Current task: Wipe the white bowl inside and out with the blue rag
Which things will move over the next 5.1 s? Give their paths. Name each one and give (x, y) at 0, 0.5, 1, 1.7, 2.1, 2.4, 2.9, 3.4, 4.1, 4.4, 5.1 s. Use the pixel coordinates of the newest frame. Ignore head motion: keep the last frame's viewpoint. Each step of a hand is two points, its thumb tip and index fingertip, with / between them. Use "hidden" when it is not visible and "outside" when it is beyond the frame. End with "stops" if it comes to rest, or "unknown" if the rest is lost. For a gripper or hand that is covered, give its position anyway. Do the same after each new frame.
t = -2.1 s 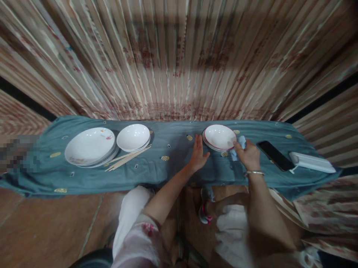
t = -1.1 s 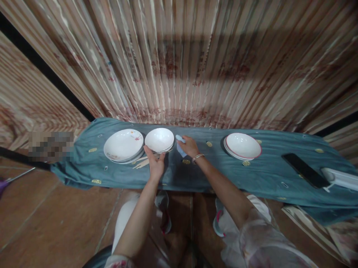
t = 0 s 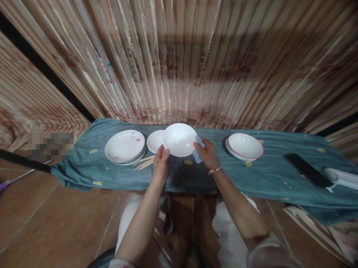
white bowl with red flower print: (180, 140) (190, 147) (197, 152) (202, 157) (206, 158) (202, 157) (199, 157) (203, 161) (200, 158) (202, 155) (205, 151)
blue rag: (198, 150) (212, 157) (201, 158) (200, 153) (194, 152) (196, 160) (204, 156) (200, 148) (200, 161) (199, 154) (198, 142)
left hand: (168, 149)/(164, 143) (186, 156)/(187, 152) (193, 160)/(193, 159) (197, 163)/(196, 161) (197, 162)/(197, 163) (195, 162)/(195, 161) (195, 162)/(190, 154) (197, 164)/(195, 158) (194, 163)/(191, 155) (197, 158)/(193, 152) (197, 152)/(196, 150)
right hand: (193, 142)/(192, 140) (207, 150)/(205, 149) (204, 157)/(202, 143) (205, 157)/(200, 150) (198, 160)/(191, 151) (199, 167)/(193, 166) (208, 162)/(205, 164) (201, 157)/(196, 149) (202, 169)/(200, 173) (203, 158)/(198, 157) (201, 147)/(194, 142)

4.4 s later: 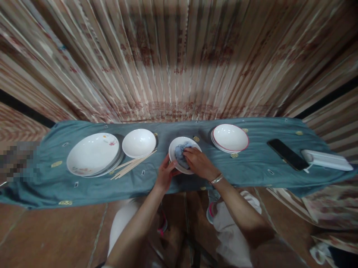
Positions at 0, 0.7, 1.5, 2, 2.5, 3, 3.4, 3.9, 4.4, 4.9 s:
white bowl with red flower print: (185, 155) (187, 149) (190, 149) (188, 150) (184, 149) (187, 152) (189, 150) (185, 149) (185, 150) (189, 151)
blue rag: (182, 153) (179, 141) (177, 147) (185, 154) (192, 145) (189, 141) (179, 148) (186, 152) (189, 142) (177, 143)
left hand: (178, 161)/(175, 153) (178, 153)/(178, 149) (179, 152)/(180, 150) (178, 153)/(180, 151) (176, 152)/(176, 148) (179, 154)/(180, 151) (176, 151)/(179, 150) stops
right hand: (186, 157)/(182, 156) (182, 146)/(176, 141) (181, 150)/(173, 146) (181, 159)/(183, 166) (191, 151)/(192, 155) (187, 147)/(182, 145) (181, 155)/(173, 152) (185, 159)/(193, 167) (188, 150)/(186, 150) (180, 152)/(172, 146)

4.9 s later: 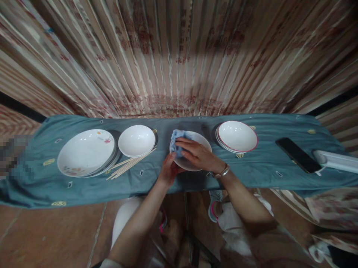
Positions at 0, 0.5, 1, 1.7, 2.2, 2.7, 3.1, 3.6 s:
white bowl with red flower print: (191, 150) (185, 146) (185, 148) (196, 159) (201, 166) (196, 156) (184, 149) (191, 161)
blue rag: (178, 142) (182, 153) (183, 152) (203, 148) (209, 147) (213, 128) (181, 155) (189, 145)
left hand: (176, 152)/(179, 149) (171, 149)/(175, 148) (166, 147)/(176, 145) (179, 150)/(173, 138) (197, 161)/(190, 165) (188, 154)/(187, 156) (181, 152)/(179, 152) (191, 159)/(192, 157)
right hand: (182, 153)/(173, 145) (179, 173)/(178, 163) (185, 165)/(184, 165) (195, 161)/(201, 161) (203, 161)/(206, 158) (214, 127)/(208, 128) (185, 157)/(178, 148) (191, 142)/(181, 134)

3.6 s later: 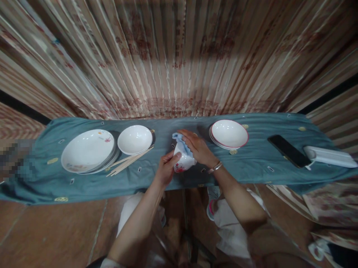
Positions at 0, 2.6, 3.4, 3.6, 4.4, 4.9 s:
white bowl with red flower print: (184, 156) (185, 157) (184, 158) (179, 152) (168, 148) (167, 148)
blue rag: (182, 142) (191, 137) (191, 142) (190, 143) (185, 149) (174, 151)
left hand: (183, 154)/(185, 153) (181, 155)/(181, 155) (183, 158)/(182, 160) (177, 153)/(176, 153) (159, 143)/(158, 141) (162, 143)/(164, 145)
right hand: (184, 139)/(176, 132) (190, 133)/(189, 141) (187, 143)/(180, 140) unknown

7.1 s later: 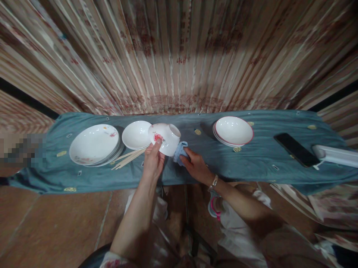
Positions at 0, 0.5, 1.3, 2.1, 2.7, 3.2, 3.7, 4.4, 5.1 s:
white bowl with red flower print: (164, 138) (171, 140) (171, 143) (174, 145) (176, 146) (179, 148) (180, 147) (171, 144) (183, 148)
blue rag: (180, 153) (176, 150) (186, 143) (188, 141) (188, 140) (182, 143) (192, 140) (186, 147) (186, 142)
left hand: (163, 137)/(162, 136) (170, 140)/(170, 139) (170, 142)/(170, 140) (172, 144)/(172, 142) (176, 145)/(176, 143) (179, 148)/(180, 147) (180, 147)/(180, 146) (172, 142)/(171, 140) (186, 152)/(187, 152)
right hand: (180, 156)/(179, 155) (184, 158)/(175, 149) (190, 147)/(184, 139) (192, 144)/(186, 139) (193, 144)/(187, 134) (189, 148)/(181, 137) (193, 141)/(191, 138) (185, 151)/(183, 142) (190, 147)/(183, 136)

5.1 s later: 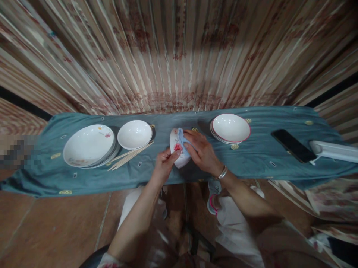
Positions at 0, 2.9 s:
white bowl with red flower print: (180, 147) (191, 136)
blue rag: (182, 141) (215, 144)
left hand: (182, 152)/(184, 151) (196, 149)/(199, 152)
right hand: (186, 146)/(180, 135) (220, 130)/(212, 138)

